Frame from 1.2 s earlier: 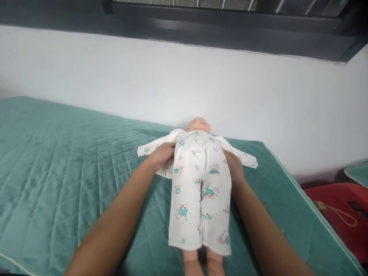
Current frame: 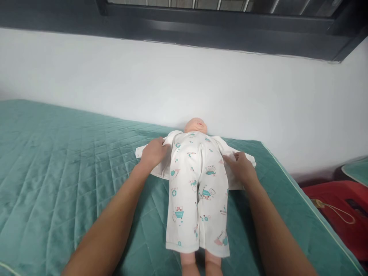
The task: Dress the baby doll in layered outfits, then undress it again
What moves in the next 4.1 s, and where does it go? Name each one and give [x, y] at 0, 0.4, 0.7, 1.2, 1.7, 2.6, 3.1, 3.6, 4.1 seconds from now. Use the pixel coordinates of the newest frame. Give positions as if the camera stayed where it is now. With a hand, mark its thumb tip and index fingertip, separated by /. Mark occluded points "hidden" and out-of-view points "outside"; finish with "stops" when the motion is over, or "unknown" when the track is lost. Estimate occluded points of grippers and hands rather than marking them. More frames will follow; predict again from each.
white printed baby shirt: [195, 144] [195, 143] [192, 150] [193, 153] [193, 148] [197, 149] [197, 152] [198, 155] [199, 160]
white printed baby pants: [198, 193] [198, 193] [198, 193] [198, 193] [198, 193] [198, 193] [198, 193] [198, 193] [203, 218]
left hand: [168, 145]/[164, 149] [171, 140]/[163, 141] [194, 164]/[195, 162] [188, 142]/[188, 146] [202, 167]/[198, 165] [200, 171]/[202, 175] [205, 176]/[206, 185] [168, 187]/[168, 176] [173, 181]/[173, 181]
right hand: [225, 156]/[231, 157] [233, 154]/[238, 161] [231, 154]/[231, 152] [227, 152]/[224, 152] [230, 155]/[228, 158] [219, 175]/[216, 178] [215, 174]/[211, 177] [198, 180]/[188, 178] [223, 193]/[229, 177]

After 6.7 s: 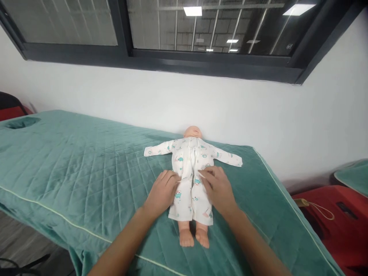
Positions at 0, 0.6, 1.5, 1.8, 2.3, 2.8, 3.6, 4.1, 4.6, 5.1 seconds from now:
left hand: [178, 182]/[182, 183] [190, 137]/[189, 141] [193, 138]/[193, 139] [193, 138]/[193, 137] [190, 141]/[192, 144] [190, 148]/[192, 150] [193, 147]/[195, 149] [193, 148]/[193, 148] [192, 149]/[190, 149] [191, 158]/[190, 161]
right hand: [205, 177]/[199, 174] [197, 138]/[199, 143] [196, 137]/[195, 139] [192, 140]/[193, 139] [197, 143]/[198, 143] [195, 150]/[197, 153] [195, 147]/[196, 149] [192, 152]/[193, 150] [192, 154]/[192, 149] [200, 165]/[204, 168]

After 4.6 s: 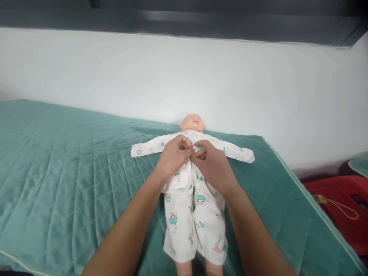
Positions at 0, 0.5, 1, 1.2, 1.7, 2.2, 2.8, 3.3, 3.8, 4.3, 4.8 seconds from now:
left hand: [194, 151]/[191, 150] [194, 166]/[192, 169] [196, 166]/[194, 170] [198, 165]/[196, 170] [200, 166]/[194, 165] [201, 166]/[195, 163] [196, 172]/[195, 167] [195, 154]/[197, 158] [199, 157]/[194, 164] [194, 149]/[197, 147] [188, 144]/[193, 142]
right hand: [194, 158]/[193, 149] [206, 174]/[213, 180] [197, 163]/[203, 173] [198, 162]/[203, 172] [199, 159]/[201, 170] [198, 159]/[198, 168] [203, 157]/[203, 160] [209, 150]/[208, 146] [202, 154]/[199, 147] [201, 154]/[199, 152] [191, 135]/[193, 136]

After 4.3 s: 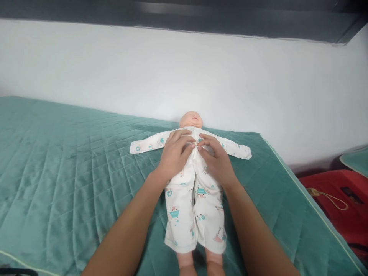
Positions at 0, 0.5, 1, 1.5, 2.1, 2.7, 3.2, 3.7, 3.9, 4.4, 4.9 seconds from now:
white printed baby pants: [194, 212] [194, 212] [194, 212] [194, 212] [194, 212] [194, 212] [194, 212] [198, 210] [200, 217] [206, 233] [200, 222]
left hand: [194, 144]/[196, 142] [188, 140]/[192, 138] [159, 147]/[162, 135] [135, 150]/[136, 137] [131, 152]/[134, 141] [145, 154]/[140, 143] [187, 261]/[194, 236] [196, 249]/[205, 237] [198, 250]/[205, 247] outside outside
right hand: [201, 149]/[198, 148] [191, 131]/[192, 133] [208, 139]/[207, 135] unknown

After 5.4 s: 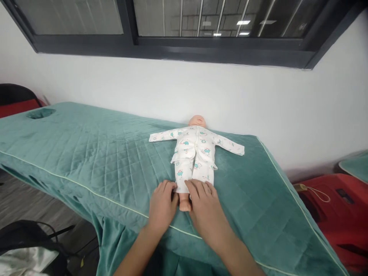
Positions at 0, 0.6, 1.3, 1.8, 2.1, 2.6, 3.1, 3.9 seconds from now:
left hand: [175, 193]/[177, 191] [173, 195]/[173, 198] [172, 191]/[174, 189] [190, 158]/[193, 158] [194, 161]/[197, 165] [141, 201]/[144, 200] [173, 164]/[173, 162] [172, 164]/[171, 166]
right hand: [194, 200]/[184, 184] [192, 195]/[190, 198] [206, 191]/[205, 183] [203, 159]/[198, 157] [203, 160]/[197, 157] [220, 182]/[218, 180] unknown

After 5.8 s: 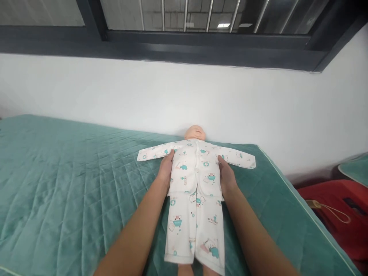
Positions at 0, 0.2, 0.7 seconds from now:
left hand: [175, 150]/[181, 154] [176, 153]/[181, 155] [176, 196]/[180, 184]
right hand: [218, 156]/[210, 156] [217, 157]/[210, 157] [224, 195]/[216, 186]

